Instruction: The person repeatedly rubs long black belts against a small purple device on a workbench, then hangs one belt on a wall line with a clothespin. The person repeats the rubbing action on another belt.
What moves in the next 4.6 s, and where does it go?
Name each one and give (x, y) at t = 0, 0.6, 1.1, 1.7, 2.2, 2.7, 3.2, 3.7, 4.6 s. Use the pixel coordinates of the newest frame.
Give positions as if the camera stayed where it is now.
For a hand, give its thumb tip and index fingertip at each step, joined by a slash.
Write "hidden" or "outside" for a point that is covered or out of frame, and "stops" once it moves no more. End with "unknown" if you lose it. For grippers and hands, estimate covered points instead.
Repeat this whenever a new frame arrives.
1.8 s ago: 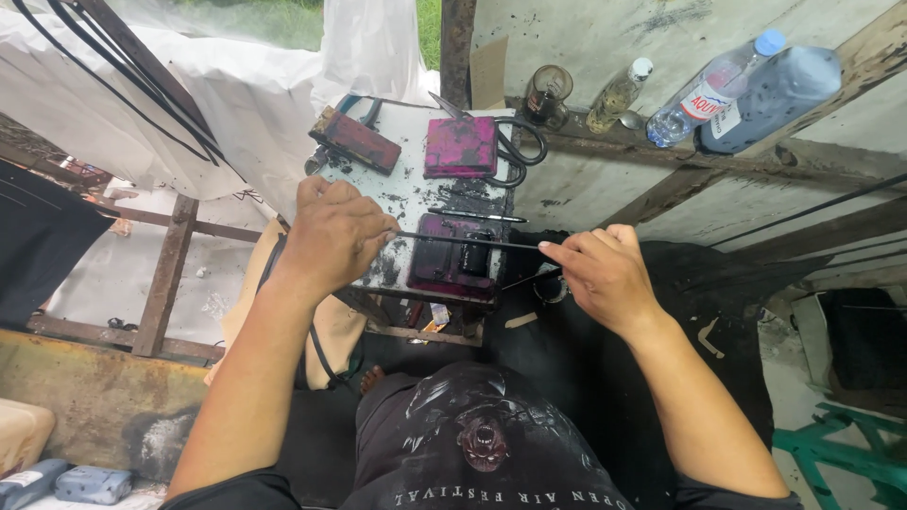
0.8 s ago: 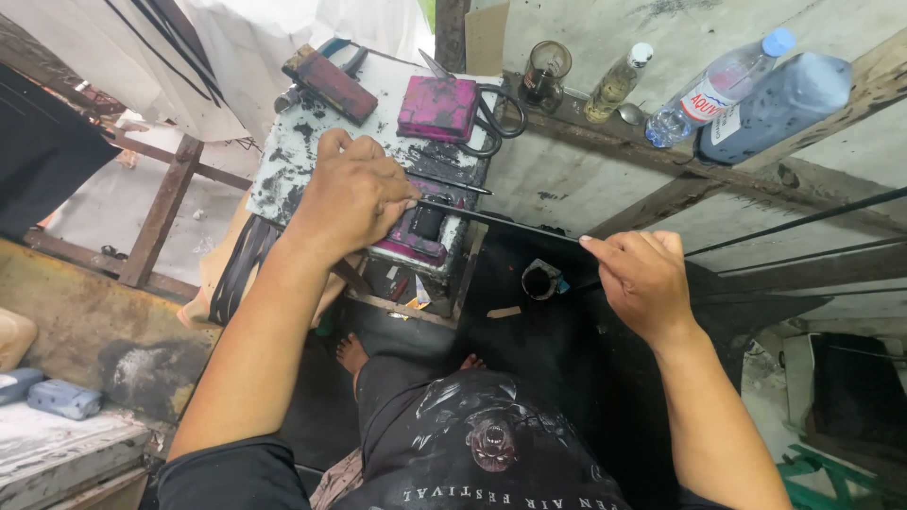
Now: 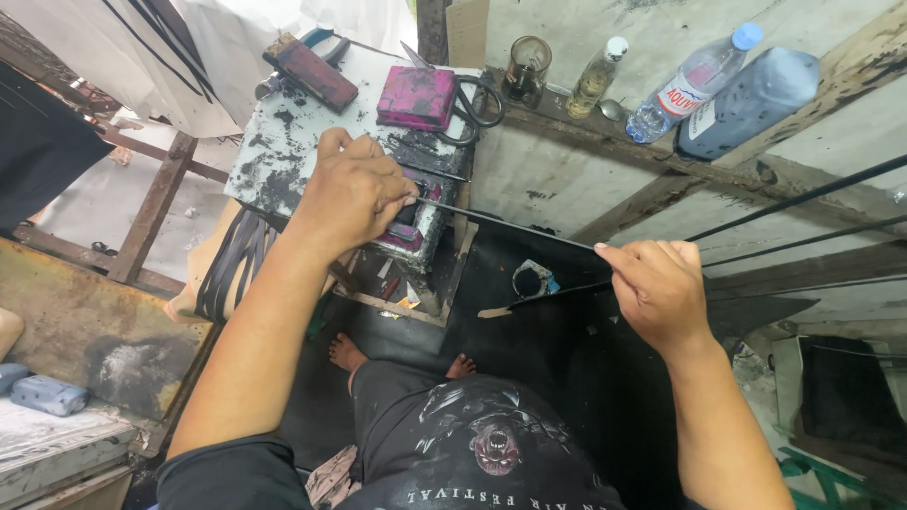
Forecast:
long black belt: (510, 225) (576, 216) (572, 192) (508, 151) (493, 182) (511, 179) (624, 220) (751, 398) outside
left hand: (408, 197)/(410, 194) (462, 220)/(461, 224) (421, 210)/(430, 214) (394, 176)/(391, 180) (391, 175)/(393, 182) (410, 183)/(413, 180) (475, 175)/(485, 180) (715, 325)/(707, 328) outside
right hand: (619, 255)/(601, 253) (695, 282)/(674, 263) (695, 254)/(684, 236) (590, 226)/(581, 210) (569, 231)/(555, 217) (567, 230)/(554, 218) (649, 314)/(643, 290) (729, 417)/(719, 402) outside

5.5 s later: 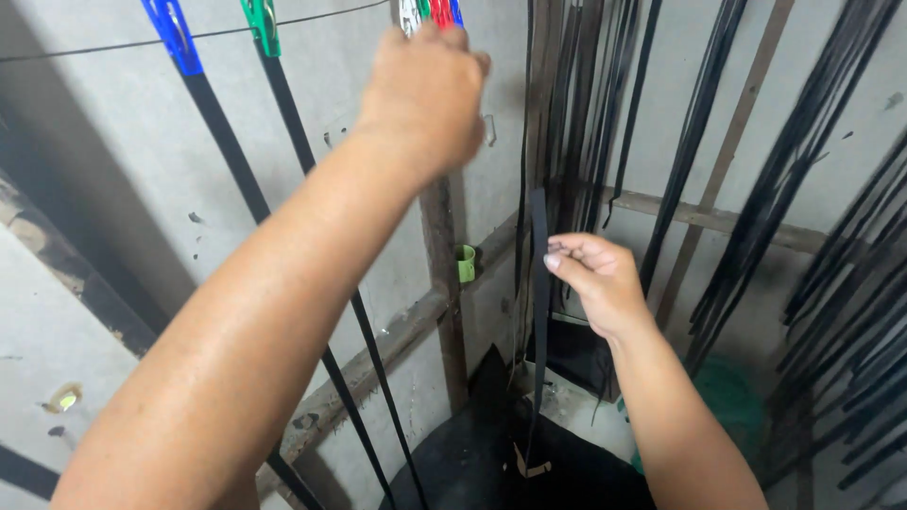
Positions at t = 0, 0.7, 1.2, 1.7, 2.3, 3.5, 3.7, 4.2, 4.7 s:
long black belt: (540, 333) (504, 222) (498, 203) (489, 192) (489, 182) (483, 173) (486, 173) stops
blue clothespin: (456, 14) (461, 16) (445, 7) outside outside outside outside outside outside
left hand: (479, 122)/(470, 76) (469, 45)/outside (409, 57)/outside outside outside outside outside outside outside
right hand: (550, 261)/(548, 241) (503, 138)/(502, 125) (483, 112)/(479, 99) (473, 104)/(468, 90) (472, 88)/(467, 73) (474, 123)/(468, 97) (484, 157)/(477, 127) (495, 204)/(492, 175) (500, 217)/(498, 191)

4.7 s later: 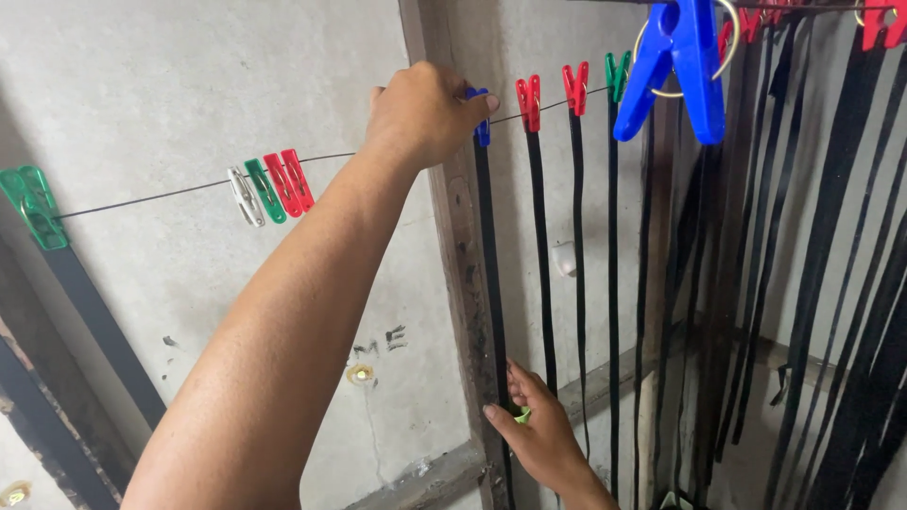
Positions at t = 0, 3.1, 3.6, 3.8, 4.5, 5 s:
right hand: (492, 403)/(513, 359) outside outside outside outside outside

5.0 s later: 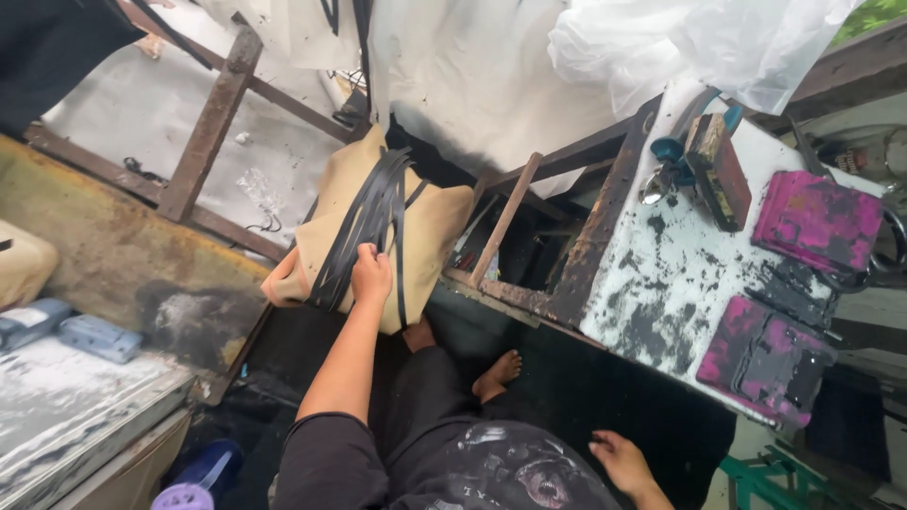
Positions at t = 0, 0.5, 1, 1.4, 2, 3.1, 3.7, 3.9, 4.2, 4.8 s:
long black belt: (388, 234) (416, 293) (633, 453) (833, 498) (837, 437) outside outside outside (881, 366) (775, 352)
left hand: (378, 255)/(372, 248) (411, 322)/(408, 293) (556, 415)/(580, 394) (770, 498)/(801, 482) (752, 391)/(763, 376) outside outside outside outside (727, 318)/(719, 315)
right hand: (591, 444)/(594, 433) (569, 428)/(561, 406) (722, 504)/(722, 453) outside outside (847, 379)/(862, 375) (848, 386)/(860, 382) (850, 389)/(860, 382) (853, 391)/(861, 381) (848, 394)/(840, 391)

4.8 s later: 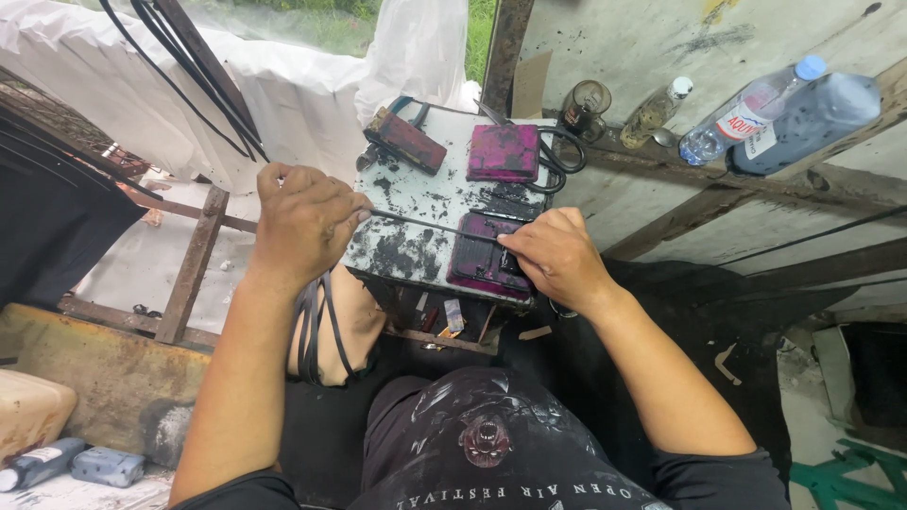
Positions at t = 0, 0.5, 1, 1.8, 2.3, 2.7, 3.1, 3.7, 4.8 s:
long black belt: (425, 224) (460, 236) (500, 243) (541, 249) (546, 244) (534, 236) (480, 234) (484, 243) (547, 258)
left hand: (367, 206)/(364, 207) (401, 224)/(403, 220) (444, 228)/(446, 226) (506, 238)/(505, 239) (517, 241)/(515, 237) (516, 237)/(520, 232) (441, 233)/(449, 224) (444, 234)/(445, 230) (523, 251)/(521, 250)
right hand: (513, 245)/(504, 243) (545, 253)/(537, 252) (588, 261)/(580, 261) (647, 270)/(639, 271) (655, 268)/(648, 264) (583, 241)/(573, 241) (560, 244)/(546, 245) (564, 262)/(548, 258) (623, 266)/(609, 261)

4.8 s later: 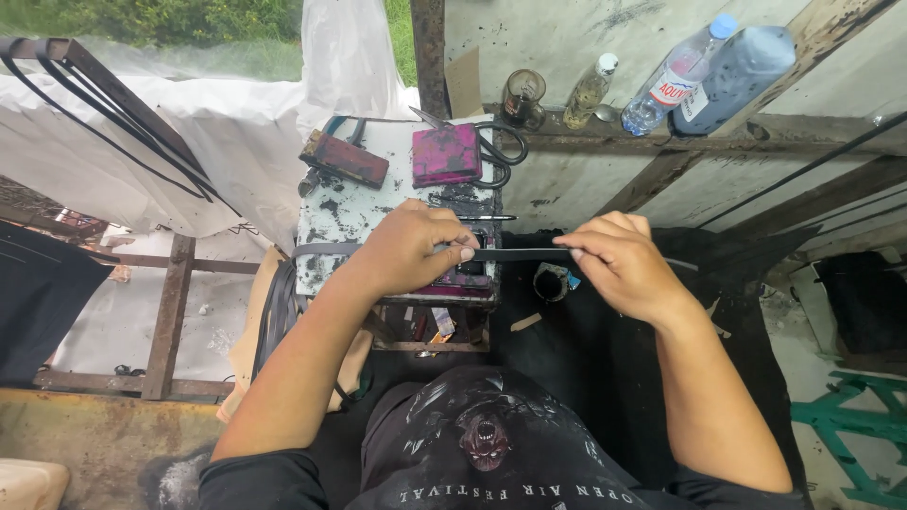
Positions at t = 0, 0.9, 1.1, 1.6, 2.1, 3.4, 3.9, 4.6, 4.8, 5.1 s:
long black belt: (499, 255) (431, 253) (442, 254) (490, 255) (514, 257) (440, 243) (451, 248) (520, 249) (526, 253) (510, 250)
left hand: (472, 252)/(471, 251) (373, 251)/(374, 249) (387, 251)/(387, 248) (439, 252)/(438, 250) (468, 255)/(466, 251) (383, 244)/(384, 240) (398, 237)/(399, 240) (468, 241)/(466, 242) (471, 245)/(469, 242) (473, 248)/(474, 242)
right hand: (574, 250)/(561, 248) (505, 257)/(489, 254) (522, 256)/(503, 257) (575, 260)/(554, 258) (601, 264)/(588, 261) (515, 248)/(497, 241) (527, 255)/(508, 249) (596, 252)/(577, 253) (596, 250)/(577, 248) (551, 248)/(534, 245)

